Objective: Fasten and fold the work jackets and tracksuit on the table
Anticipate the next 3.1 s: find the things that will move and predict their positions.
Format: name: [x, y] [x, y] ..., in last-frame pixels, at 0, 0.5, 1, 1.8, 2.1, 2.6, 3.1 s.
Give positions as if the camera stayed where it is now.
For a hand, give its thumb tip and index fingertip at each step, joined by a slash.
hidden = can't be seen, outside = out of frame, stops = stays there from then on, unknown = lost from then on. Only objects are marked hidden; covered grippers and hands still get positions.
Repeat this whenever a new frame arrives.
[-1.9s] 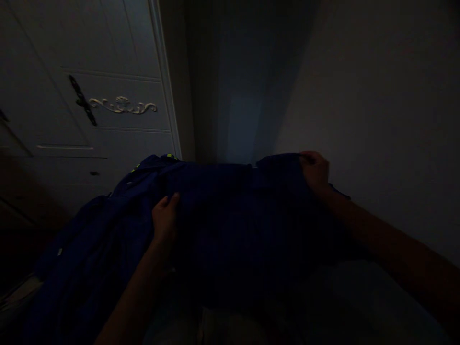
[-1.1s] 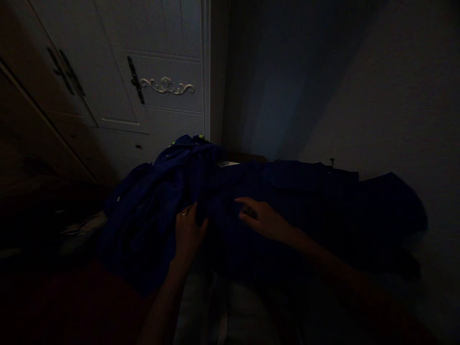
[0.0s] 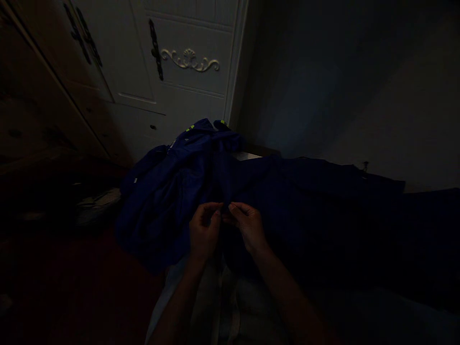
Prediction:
left hand: [221, 209]/[220, 206] [222, 197]/[220, 205] [192, 189]/[184, 186] [271, 195]/[274, 190] [271, 197]/[274, 191] [286, 200]/[275, 191] [309, 213]/[303, 190]
right hand: [229, 204]/[227, 205] [235, 208]/[234, 206] [326, 259]/[323, 255] [287, 187]/[292, 183] [341, 172]/[337, 171] [310, 158]/[309, 154] [310, 180]/[317, 182]

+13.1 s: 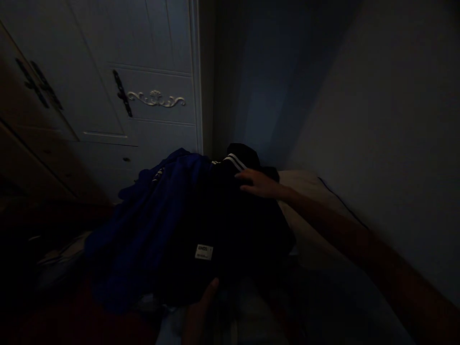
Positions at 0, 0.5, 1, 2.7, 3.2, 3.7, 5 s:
black track jacket with white stripes: [230, 225] [232, 227] [236, 232] [232, 233] [235, 228] [238, 222] [251, 224]
right hand: [241, 186]/[234, 177] [236, 311]/[236, 262] [240, 289]/[236, 292] [257, 250]/[257, 245] [263, 200]/[262, 190] [261, 189]/[258, 183] [329, 165]/[334, 151]

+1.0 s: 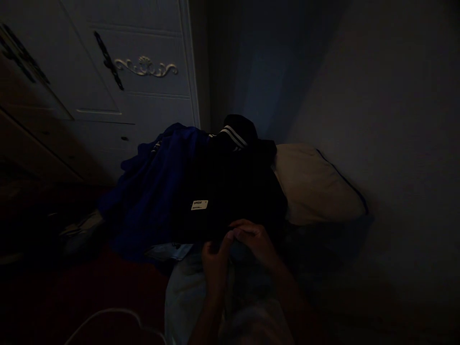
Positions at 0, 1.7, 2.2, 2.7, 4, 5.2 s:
black track jacket with white stripes: [230, 190] [228, 194] [230, 191] [234, 189] [246, 191] [246, 188]
left hand: [232, 234]/[227, 234] [225, 245]/[221, 241] [244, 189]/[242, 205] [226, 138]/[225, 127] [240, 151]/[241, 142] [243, 147]/[244, 140]
right hand: [233, 231]/[230, 235] [250, 206]/[251, 204] [257, 165]/[257, 157] [257, 160]/[254, 154] [324, 131]/[331, 117] [251, 138]/[246, 140]

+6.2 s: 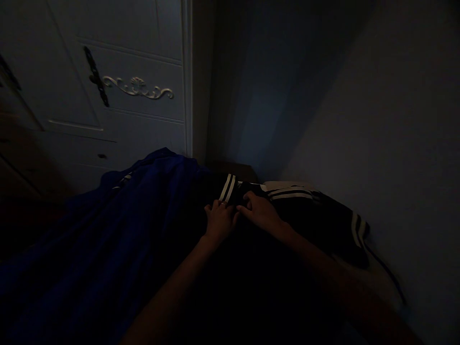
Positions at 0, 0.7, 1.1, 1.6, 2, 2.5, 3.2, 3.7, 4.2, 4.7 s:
left hand: [238, 213]/[235, 211] [240, 215]/[238, 220] [239, 213]/[236, 222] [239, 208]/[234, 216] [235, 205]/[231, 215] [236, 212]/[235, 219] [248, 211]/[245, 212] [256, 194]/[239, 198] [247, 193]/[243, 203] [237, 188]/[236, 197]
right hand: [239, 208]/[243, 201] [243, 202]/[242, 207] [242, 201]/[244, 209] [239, 202]/[239, 208] [241, 198]/[241, 206] [249, 206]/[250, 205] [252, 203]/[249, 203] [257, 209]/[249, 202] [248, 190]/[247, 198] [257, 187]/[253, 193]

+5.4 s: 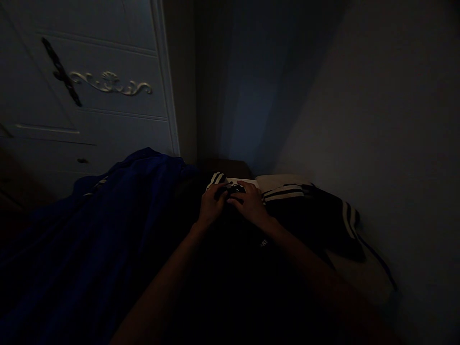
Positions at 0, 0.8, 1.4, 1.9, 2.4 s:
black track jacket with white stripes: [231, 261] [237, 276] [236, 333] [251, 326] [239, 322]
left hand: [228, 192]/[227, 185] [218, 156]/[213, 154] [260, 260]/[264, 246] [221, 224]/[233, 225] [125, 171]/[131, 175]
right hand: [229, 200]/[230, 196] [245, 239]/[242, 243] [273, 290]/[260, 280] outside/[256, 340] outside

